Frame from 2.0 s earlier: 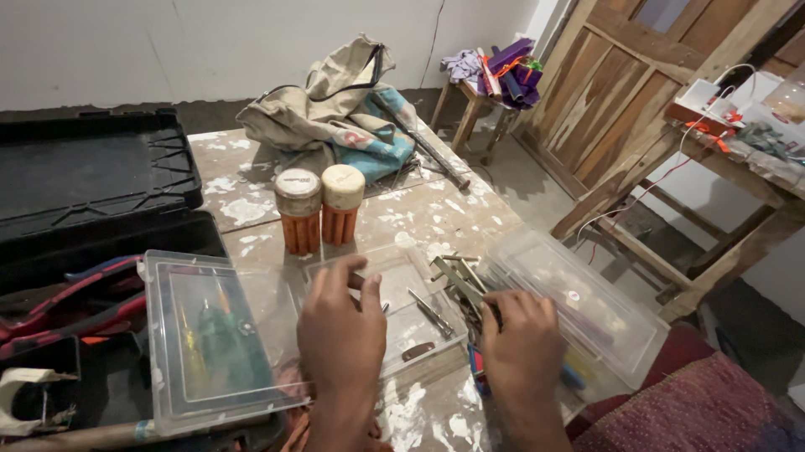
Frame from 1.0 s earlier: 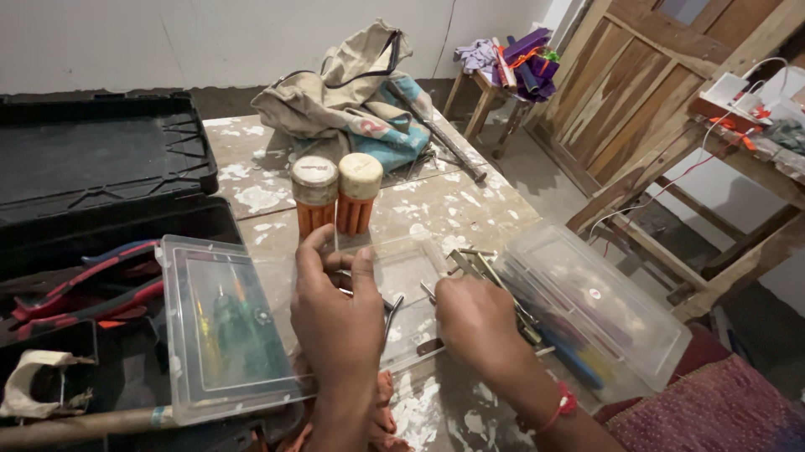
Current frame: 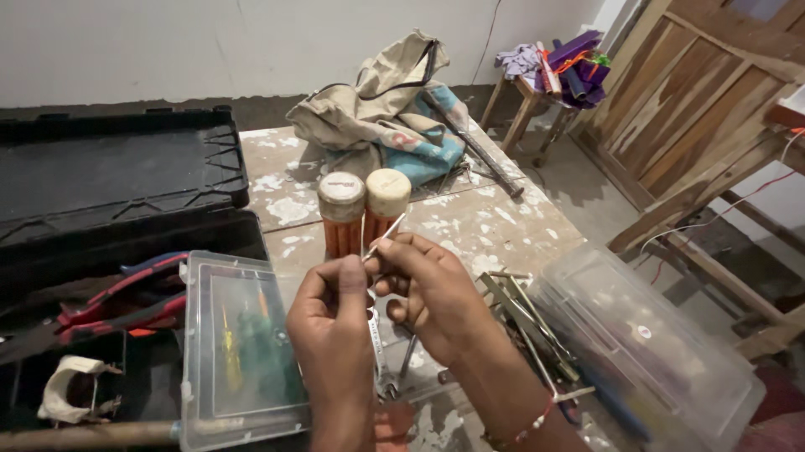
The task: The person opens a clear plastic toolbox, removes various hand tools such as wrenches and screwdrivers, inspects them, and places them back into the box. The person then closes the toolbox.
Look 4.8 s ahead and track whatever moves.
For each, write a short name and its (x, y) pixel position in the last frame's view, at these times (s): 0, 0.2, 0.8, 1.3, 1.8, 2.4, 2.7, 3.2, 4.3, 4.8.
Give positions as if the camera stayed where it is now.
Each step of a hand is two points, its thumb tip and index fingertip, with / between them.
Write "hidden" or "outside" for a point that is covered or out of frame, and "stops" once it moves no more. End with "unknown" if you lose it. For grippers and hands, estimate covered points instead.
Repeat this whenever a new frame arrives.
silver drill bit: (384, 237) (384, 237) (389, 267) (428, 244) (422, 249) (397, 257) (384, 272) hidden hidden hidden
short dark drill bit: (475, 344) (475, 344) (475, 344) (475, 344) (475, 344) (475, 344) (475, 344) (475, 344) (430, 282) (365, 261)
left hand: (353, 263)/(369, 270) (347, 262)/(355, 269) (365, 260)/(368, 275) (349, 255)/(373, 258) (374, 263)/(378, 261) (376, 271)/(372, 262) (365, 270)/(359, 261) (445, 298)/(427, 274) (377, 275)/(367, 266) (338, 268)/(342, 255)
right hand: (390, 244)/(385, 248) (397, 245)/(390, 245) (395, 281)/(396, 266) (446, 238)/(434, 231) (445, 241)/(432, 232) (411, 261)/(405, 248) (394, 274)/(393, 265) (545, 327)/(552, 314) (434, 295)/(433, 266) (388, 263)/(388, 251)

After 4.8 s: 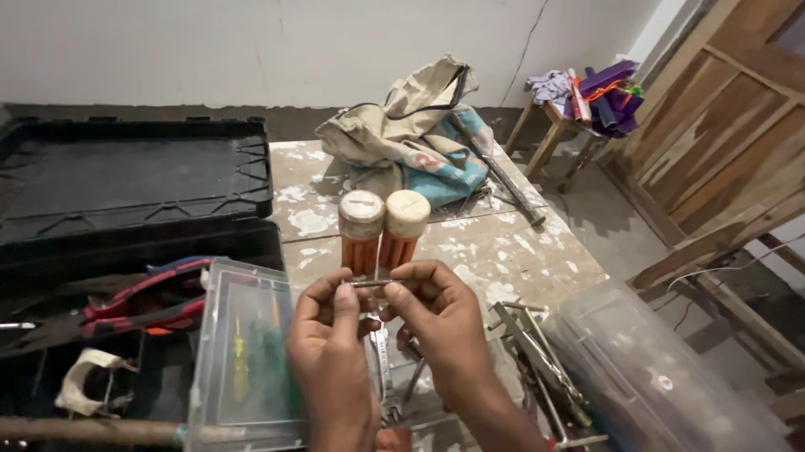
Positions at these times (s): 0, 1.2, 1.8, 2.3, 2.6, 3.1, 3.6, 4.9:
short dark drill bit: (370, 284) (385, 296) (394, 296) (454, 294) (438, 297) (430, 316) (568, 347) hidden
closed clear plastic box: (654, 380) (654, 380) (654, 380) (654, 380) (654, 380) (654, 380) (654, 380) (639, 389)
left hand: (342, 289)/(348, 276) (371, 298)/(361, 281) (392, 303)/(380, 282) (374, 289)/(374, 282) (379, 289)/(380, 280) (412, 306)/(407, 297) (433, 313)/(423, 299) outside/(583, 378)
right hand: (391, 288)/(393, 276) (390, 314)/(385, 334) (403, 298)/(402, 287) (468, 274)/(456, 259) (451, 278)/(445, 244) (438, 291)/(437, 268) (577, 350)/(593, 338) (621, 435)/(706, 396)

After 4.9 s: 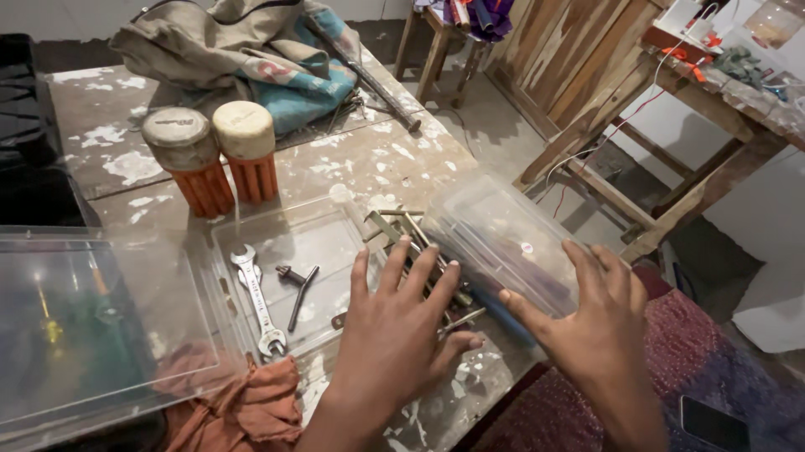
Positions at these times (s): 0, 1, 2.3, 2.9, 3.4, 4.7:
closed clear plastic box: (516, 257) (508, 198) (460, 157) stops
pile of metal tools and bits: (418, 257) (418, 257) (450, 248) (460, 271) (444, 258) (468, 266)
left hand: (481, 336)/(457, 257) (472, 311)/(451, 250) (431, 299)/(430, 249) (407, 266)/(383, 239) (348, 263)/(317, 237) (213, 298)/(208, 254)
right hand: (504, 301)/(570, 248) (503, 230)/(557, 186) (454, 280)/(457, 243) (489, 276)/(497, 246) (443, 267)/(454, 227) (341, 279)/(344, 256)

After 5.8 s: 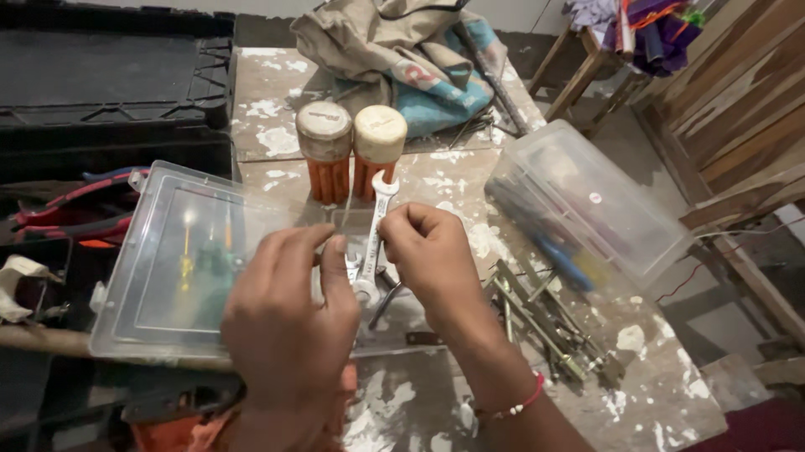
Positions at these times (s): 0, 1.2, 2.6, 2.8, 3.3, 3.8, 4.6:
larger silver wrench: (375, 237) (322, 208) (341, 220) (345, 225) (347, 246) (413, 189) (521, 251)
left hand: (336, 244)/(326, 232) (312, 199)/(323, 178) (321, 172)/(320, 163) (321, 177)/(313, 156) (346, 187)/(357, 175) (359, 201)/(352, 189) (402, 291)/(395, 276)
right hand: (388, 214)/(380, 241) (353, 225)/(354, 192) (368, 243)/(346, 220) (359, 240)/(353, 197) (354, 238)/(336, 220) (395, 197)/(405, 192) (518, 273)/(510, 259)

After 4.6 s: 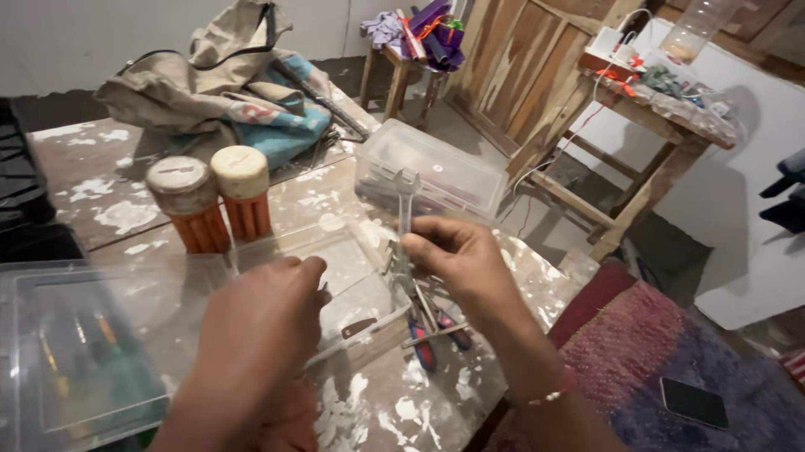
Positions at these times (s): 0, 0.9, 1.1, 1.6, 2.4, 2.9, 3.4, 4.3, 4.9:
larger silver wrench: (404, 223) (448, 255) (445, 256) (445, 276) stops
black chuck key: (304, 312) (304, 312) (304, 312) (304, 312) (338, 253) (346, 231) (334, 239) (303, 252) (306, 251)
left hand: (323, 296)/(313, 287) (312, 353)/(330, 300) (309, 344)/(326, 297) (224, 302)/(223, 286) (326, 293)/(309, 282) (311, 247)/(311, 246) (310, 237)/(293, 233) (300, 237)/(296, 257) (296, 238)/(314, 256)
right hand: (408, 241)/(399, 234) (445, 270)/(449, 263) (443, 270)/(448, 262) (354, 285)/(360, 273) (343, 246)/(361, 252) (373, 231)/(371, 222) (345, 251)/(358, 243) (338, 252)/(332, 221) (332, 259)/(326, 231)

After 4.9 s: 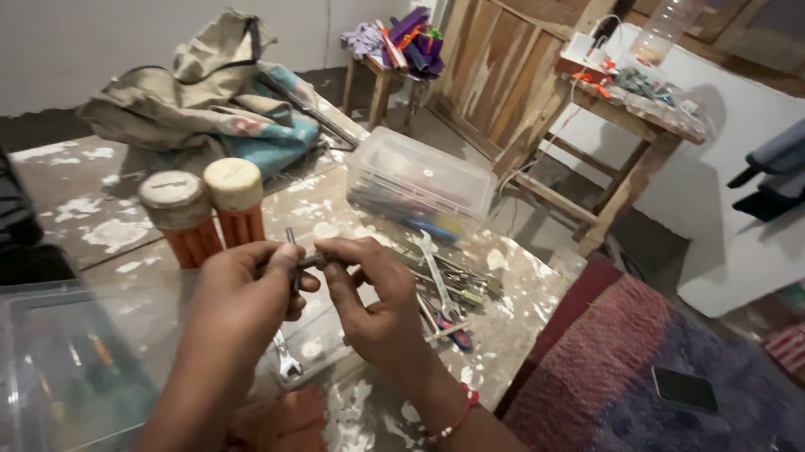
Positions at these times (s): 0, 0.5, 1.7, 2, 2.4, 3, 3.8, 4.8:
black chuck key: (302, 261) (447, 254) hidden hidden hidden hidden hidden hidden
small silver wrench: (284, 352) (284, 352) (284, 352) (240, 336) (248, 300) (319, 229) (299, 231) (295, 244)
left hand: (291, 249)/(309, 266) (306, 288)/(278, 298) (201, 266)/(207, 242) (176, 265)/(173, 244) (203, 257)/(208, 243) (327, 273)/(305, 259) (307, 278)/(289, 274) (268, 255)/(286, 283)
right hand: (328, 268)/(321, 241) (447, 266)/(450, 245) (377, 286)/(382, 272) (267, 345)/(295, 337) (285, 311)/(301, 313) (336, 243)/(326, 254) (324, 249)/(316, 264) (338, 241)/(336, 249)

